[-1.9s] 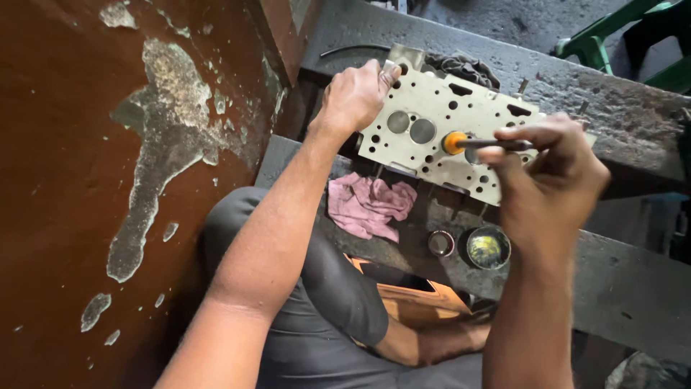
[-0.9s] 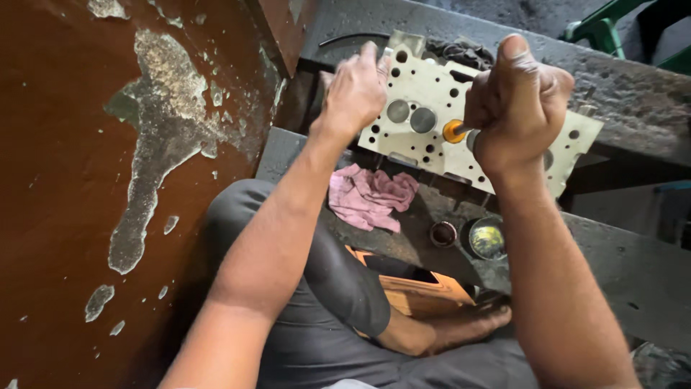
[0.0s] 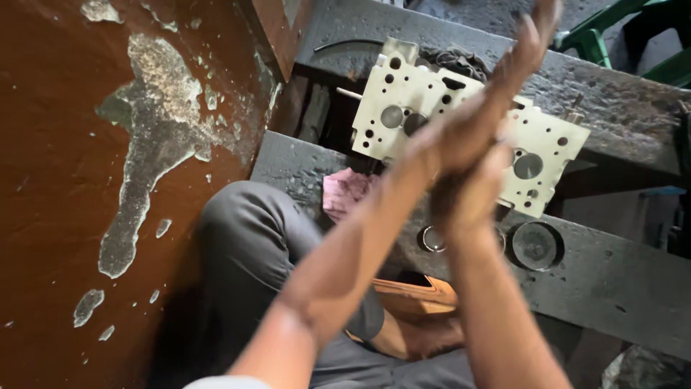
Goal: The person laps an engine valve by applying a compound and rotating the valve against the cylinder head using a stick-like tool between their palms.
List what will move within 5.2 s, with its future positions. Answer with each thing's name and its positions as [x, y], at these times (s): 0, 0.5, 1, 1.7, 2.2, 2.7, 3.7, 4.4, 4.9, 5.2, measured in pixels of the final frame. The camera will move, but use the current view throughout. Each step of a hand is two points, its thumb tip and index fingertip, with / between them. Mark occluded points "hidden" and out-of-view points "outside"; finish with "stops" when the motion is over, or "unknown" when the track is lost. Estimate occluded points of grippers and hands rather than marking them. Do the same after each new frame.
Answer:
lapping stick with orange suction cup: [469, 130] [477, 131] [486, 120] [511, 138] [474, 130] [487, 129] hidden [479, 125] [475, 125] [492, 124]
left hand: [527, 82]/[512, 11] [509, 152]/[501, 64] [531, 184]/[495, 101] [520, 73]/outside [538, 156]/[512, 76] [561, 208]/[520, 124] [505, 148]/[524, 128] [515, 136]/[503, 119] [515, 138]/[501, 116] [515, 135]/[508, 122]
right hand: [510, 113]/[514, 72] [536, 62]/[557, 24] [545, 45]/[575, 11] [504, 119]/[506, 80] [540, 80]/[566, 46] [551, 68]/[566, 32] [478, 251]/[493, 231] [470, 261]/[476, 245] stops

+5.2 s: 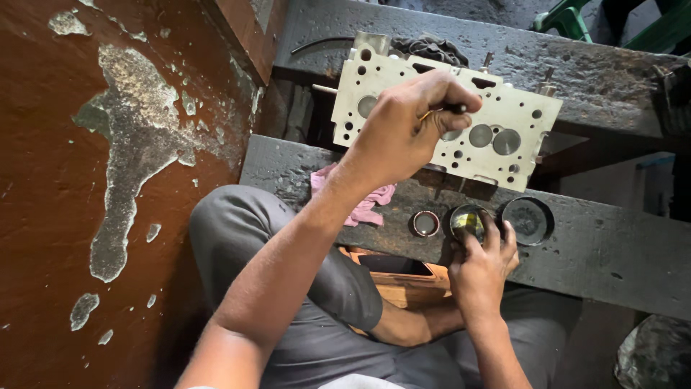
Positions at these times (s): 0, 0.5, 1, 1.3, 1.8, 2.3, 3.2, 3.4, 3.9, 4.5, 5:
lapping stick with orange suction cup: [451, 109] [453, 106] [444, 116] [435, 109] [438, 115] [467, 97] [451, 118] [447, 116] [460, 115] [437, 130] [424, 122]
left hand: [473, 117]/[466, 106] [457, 114]/[467, 103] [476, 122]/[466, 104] [446, 82]/[448, 70] [471, 113]/[453, 96] [474, 107]/[487, 91] [478, 128]/[466, 108] [488, 126]/[464, 102] [466, 127]/[481, 108] [478, 142]/[449, 104] [417, 144]/[396, 86]
right hand: [459, 251]/[460, 232] [445, 217]/[461, 155] [429, 186]/[438, 127] [428, 188]/[451, 124] [439, 185]/[460, 120] [423, 182]/[448, 126] [421, 168]/[418, 166] [419, 168]/[417, 169] [423, 179]/[420, 148] [360, 230]/[360, 205] [513, 89]/[487, 106]

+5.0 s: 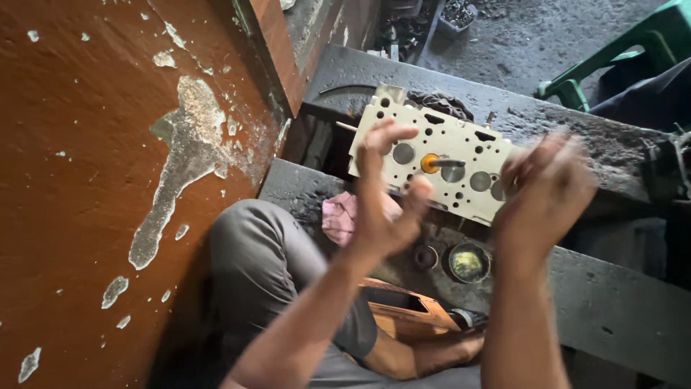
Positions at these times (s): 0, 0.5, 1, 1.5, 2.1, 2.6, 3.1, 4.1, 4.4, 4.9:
lapping stick with orange suction cup: [444, 163] [455, 163] hidden hidden [450, 154] [426, 160] [436, 158] [458, 154] [488, 159] [458, 161]
left hand: [437, 180]/[422, 131] [526, 219]/[500, 133] [491, 111]/[478, 46] [489, 120]/[478, 63] [501, 191]/[478, 118] [464, 114]/[464, 55] [492, 117]/[490, 67] [516, 186]/[492, 113] [495, 101]/[509, 62] [509, 181]/[492, 109]
right hand: [521, 144]/[497, 156] [517, 115]/[503, 96] [492, 148]/[492, 121] [489, 148]/[482, 110] [516, 103]/[515, 69] [479, 151]/[485, 115] [472, 164]/[476, 129] [541, 97]/[539, 76] [502, 144]/[483, 120] [529, 136]/[506, 97]

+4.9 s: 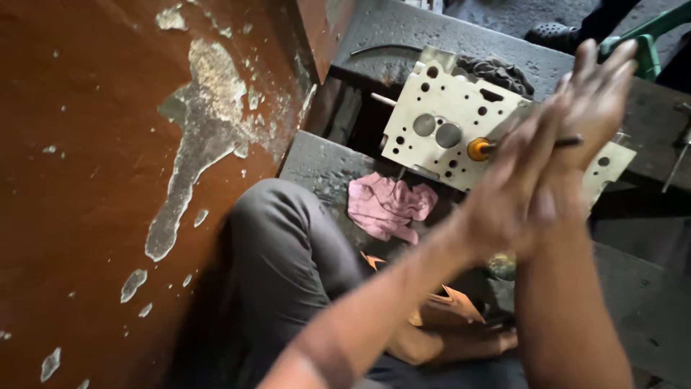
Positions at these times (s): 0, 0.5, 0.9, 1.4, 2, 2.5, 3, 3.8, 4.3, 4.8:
lapping stick with orange suction cup: [499, 147] [498, 148] [501, 149] [494, 156] [506, 170] [474, 148] [484, 144] [486, 144] [488, 149] [500, 153]
left hand: [565, 179]/[556, 86] [546, 167]/[523, 80] [569, 228]/[528, 130] [542, 170]/[511, 86] [544, 91]/[543, 17] [560, 154]/[536, 69] [556, 205]/[518, 117] [437, 71]/[405, 52] [435, 64]/[411, 59] [439, 65]/[410, 63]
right hand: [583, 118]/[560, 67] [572, 96]/[561, 62] [613, 56]/[616, 23] [588, 85]/[598, 54] [543, 135]/[548, 90] [565, 95]/[563, 62] [616, 56]/[620, 24] [517, 162]/[508, 155] [494, 151]/[526, 138] [505, 151]/[507, 147]

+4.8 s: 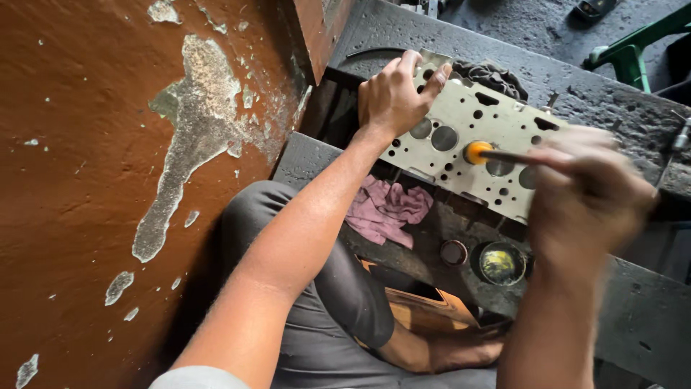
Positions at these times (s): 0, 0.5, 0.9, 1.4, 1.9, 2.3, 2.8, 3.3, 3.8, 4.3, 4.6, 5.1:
lapping stick with orange suction cup: [510, 158] [496, 157] [506, 161] [492, 150] [500, 159] [499, 158] [499, 154] [498, 165] [518, 157] [503, 159] [502, 157] [498, 156]
right hand: [514, 156]/[516, 151] [514, 158]/[522, 153] [517, 162]/[506, 153] [521, 164]/[513, 157] [476, 160]/[520, 144] [520, 164]/[524, 160] [514, 165]/[536, 164] [483, 166]/[502, 159] [525, 167]/[528, 160] [514, 172]/[537, 166] [525, 158]/[517, 162] [514, 136]/[521, 161]

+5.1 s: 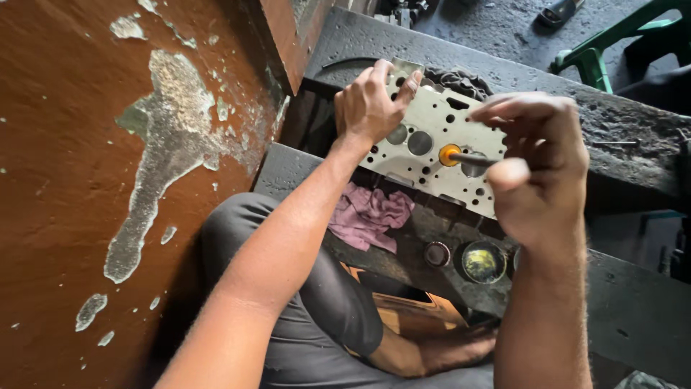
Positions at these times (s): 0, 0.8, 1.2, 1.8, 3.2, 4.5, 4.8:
lapping stick with orange suction cup: [470, 159] hidden hidden [481, 148] [478, 161] [479, 161] [470, 172]
dark greasy rag: [459, 83] [459, 83] [459, 83] [459, 83] [459, 83] [484, 93] [457, 28]
left hand: [419, 75]/[393, 78] [515, 81]/[517, 34] [527, 95]/[531, 31] [532, 191]/[509, 101] [499, 64]/[504, 10] [484, 69]/[468, 56] outside
right hand: [483, 139]/[492, 162] [509, 136]/[497, 95] [508, 149]/[505, 107] [579, 93]/[591, 60] [512, 149]/[516, 107] [489, 169]/[486, 160] [457, 176]/[471, 151]

